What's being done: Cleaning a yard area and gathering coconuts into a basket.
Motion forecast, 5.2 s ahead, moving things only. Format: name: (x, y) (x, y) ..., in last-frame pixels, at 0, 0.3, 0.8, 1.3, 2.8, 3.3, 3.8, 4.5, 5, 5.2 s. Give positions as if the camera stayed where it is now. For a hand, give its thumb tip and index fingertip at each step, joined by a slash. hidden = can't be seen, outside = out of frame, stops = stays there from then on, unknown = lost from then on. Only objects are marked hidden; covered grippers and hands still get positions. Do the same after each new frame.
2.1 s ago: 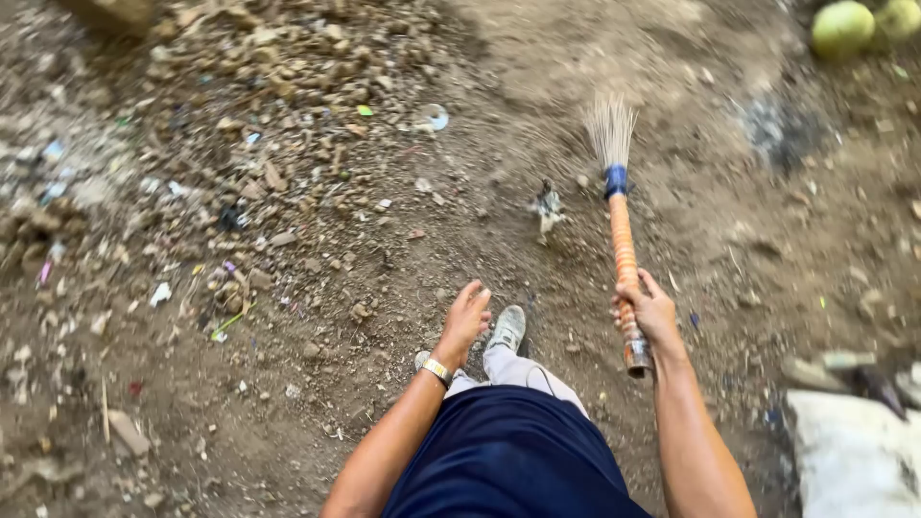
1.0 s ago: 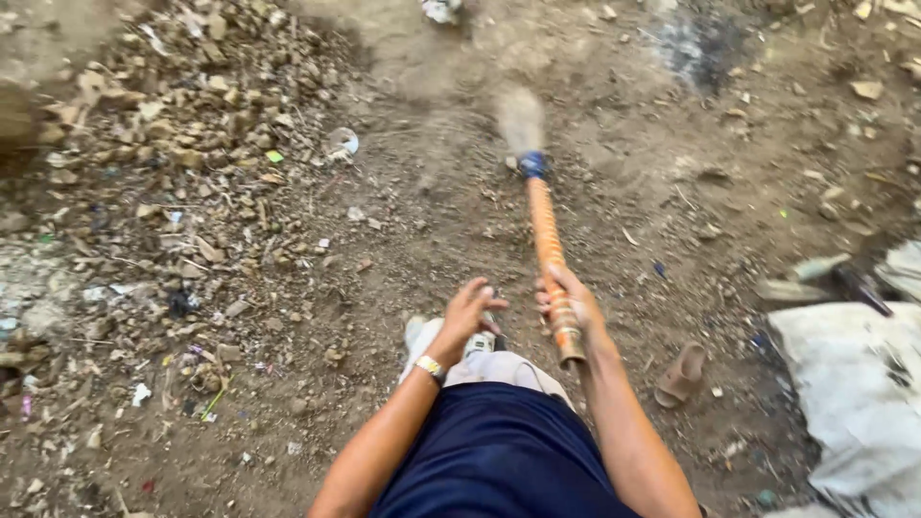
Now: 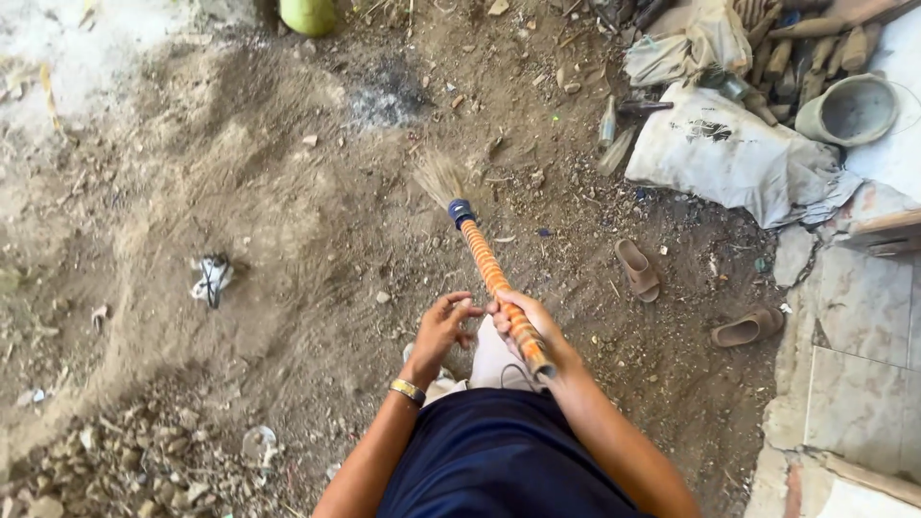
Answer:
short broom with orange striped handle: (479, 252) (499, 168) outside outside outside outside outside outside outside outside
left hand: (467, 304)/(470, 295) (505, 244)/(512, 195) (597, 4)/outside outside outside outside outside outside outside outside
right hand: (501, 291)/(495, 300) (520, 200)/(509, 208) outside/(566, 16) outside outside outside outside outside outside outside

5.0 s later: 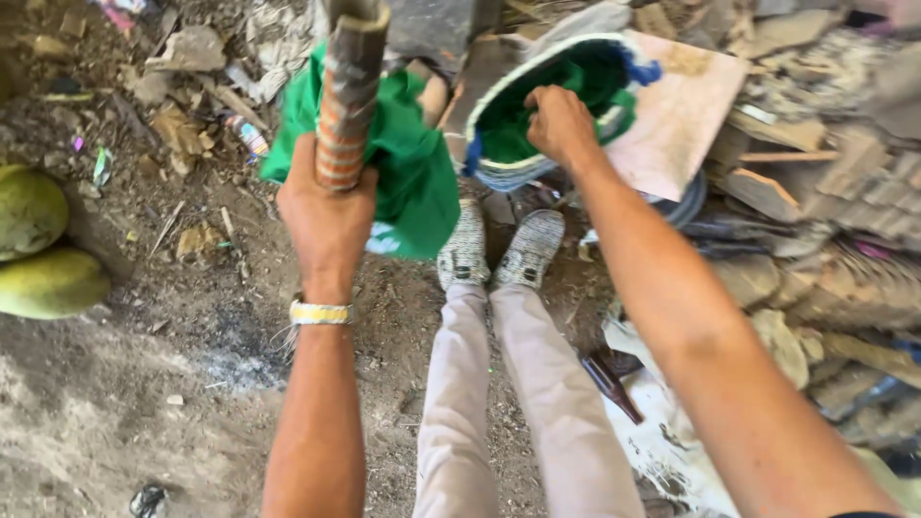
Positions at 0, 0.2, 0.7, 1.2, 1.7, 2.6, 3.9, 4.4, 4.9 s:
short broom with orange striped handle: (334, 173) (361, 188) (406, 237) (382, 206) (337, 220) (394, 250) (388, 244) (424, 234) (424, 234)
green tote bag with white print: (389, 158) (384, 151) (411, 159) (428, 157) (416, 204) (527, 210) (540, 252) (662, 279) (588, 256)
green tote bag with white print: (561, 104) (561, 104) (542, 174) (730, 241) (575, 299) (598, 324) (632, 406) (728, 481) (816, 474)
left hand: (373, 168)/(345, 151) (380, 161)/(350, 138) (456, 185)/(430, 151) (430, 172)/(410, 139) (392, 216)/(383, 205) (466, 285)/(443, 216) (464, 267)/(428, 240) (636, 395)/(673, 317) (524, 397)/(519, 355)
right hand: (541, 110)/(531, 97) (485, 166)/(517, 94) (526, 168)/(532, 151) (803, 227)/(776, 198) (615, 269)/(594, 253) (604, 287)/(587, 256) (600, 359)/(593, 325) (677, 416)/(668, 381) (743, 415)/(750, 377)

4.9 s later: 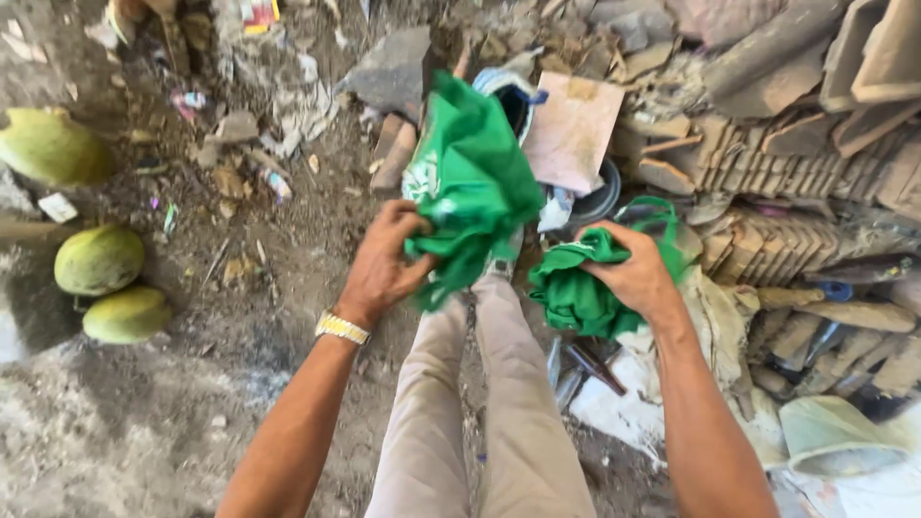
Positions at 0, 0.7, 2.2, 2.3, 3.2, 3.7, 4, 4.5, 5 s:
green tote bag with white print: (468, 187) (440, 342) outside outside outside outside outside outside outside
green tote bag with white print: (597, 281) (615, 415) outside outside outside outside outside outside outside
left hand: (429, 256)/(420, 229) (474, 401)/(456, 359) outside outside outside outside unknown
right hand: (570, 266)/(569, 243) (527, 397)/(516, 341) outside outside unknown

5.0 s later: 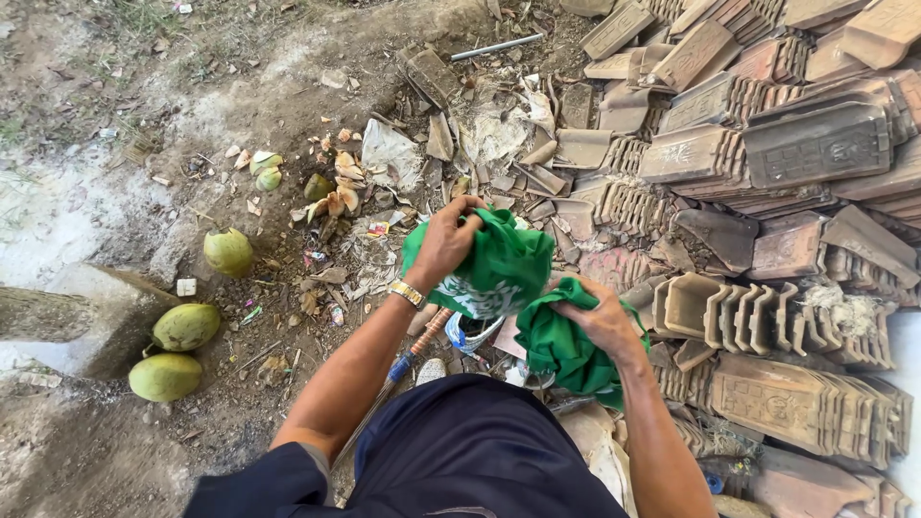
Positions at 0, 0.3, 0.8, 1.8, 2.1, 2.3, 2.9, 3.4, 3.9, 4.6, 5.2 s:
green tote bag with white print: (486, 265) (463, 269) (478, 285) (491, 319) (460, 289) (451, 286) (483, 268) (487, 240) (519, 260) (520, 280) (489, 289)
green tote bag with white print: (573, 342) (551, 335) (566, 315) (586, 332) (574, 335) (545, 339) (547, 336) (557, 326) (594, 341) (592, 345) (565, 362)
left hand: (481, 217)/(489, 212) (521, 263)/(532, 255) (516, 251)/(523, 245) (507, 257)/(503, 255) (521, 260)/(524, 262) (529, 270)/(528, 267) (468, 219)/(463, 215) (526, 217)/(516, 181) (474, 254)/(475, 244) (516, 292)/(520, 287) (545, 244)/(535, 231)
right hand: (550, 308)/(545, 284) (529, 305)/(530, 269) (551, 287)/(549, 264) (537, 304)/(543, 284) (540, 310)/(545, 283) (529, 308)/(533, 262) (535, 311)/(533, 286) (532, 301)/(532, 267) (602, 293)/(607, 277) (599, 298)/(602, 286) (525, 339)/(516, 285)

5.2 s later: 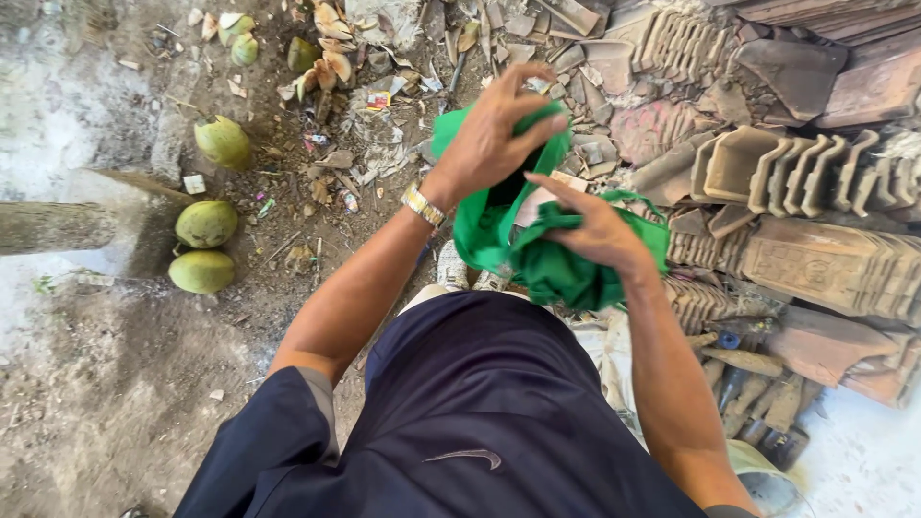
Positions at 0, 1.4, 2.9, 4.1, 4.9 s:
green tote bag with white print: (492, 187) (497, 176) (526, 177) (504, 201) (652, 247)
green tote bag with white print: (583, 262) (721, 219) (515, 207) (516, 198) hidden
left hand: (562, 124)/(549, 106) (497, 126)/(494, 127) (531, 105)/(546, 125) (409, 113)/(412, 77) (625, 248)/(646, 243)
right hand: (538, 237)/(527, 175) (726, 176)/(738, 162) (555, 169)/(557, 144) (583, 268)/(576, 254) (632, 282)/(648, 249)

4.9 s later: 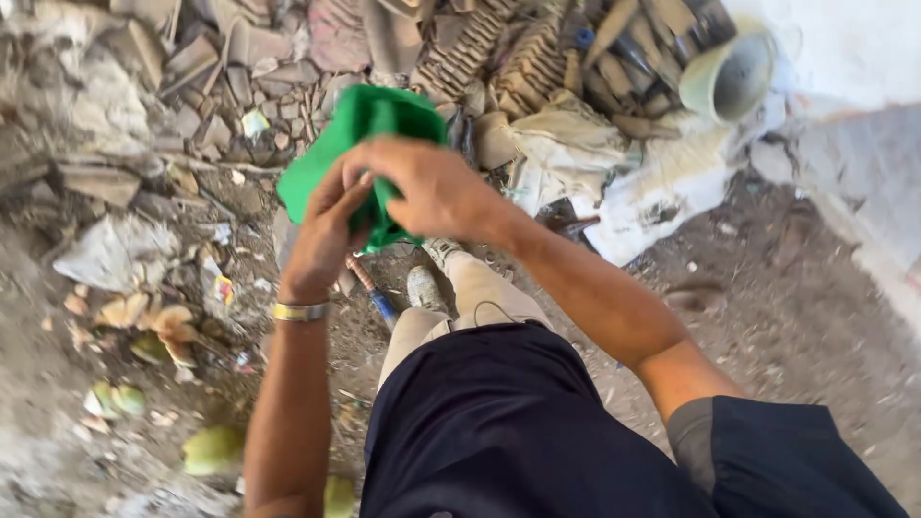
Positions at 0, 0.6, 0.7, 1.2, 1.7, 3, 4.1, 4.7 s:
green tote bag with white print: (363, 161) (575, 266) (586, 268) (814, 358) (894, 446) outside outside outside
left hand: (360, 184)/(369, 155) (588, 217)/(574, 230) (635, 241)/(612, 264) (777, 340)/(756, 361) outside outside outside outside
right hand: (388, 201)/(349, 178) (653, 246)/(633, 233) (613, 265)/(593, 268) (781, 372)/(815, 345) outside/(914, 460) outside outside outside

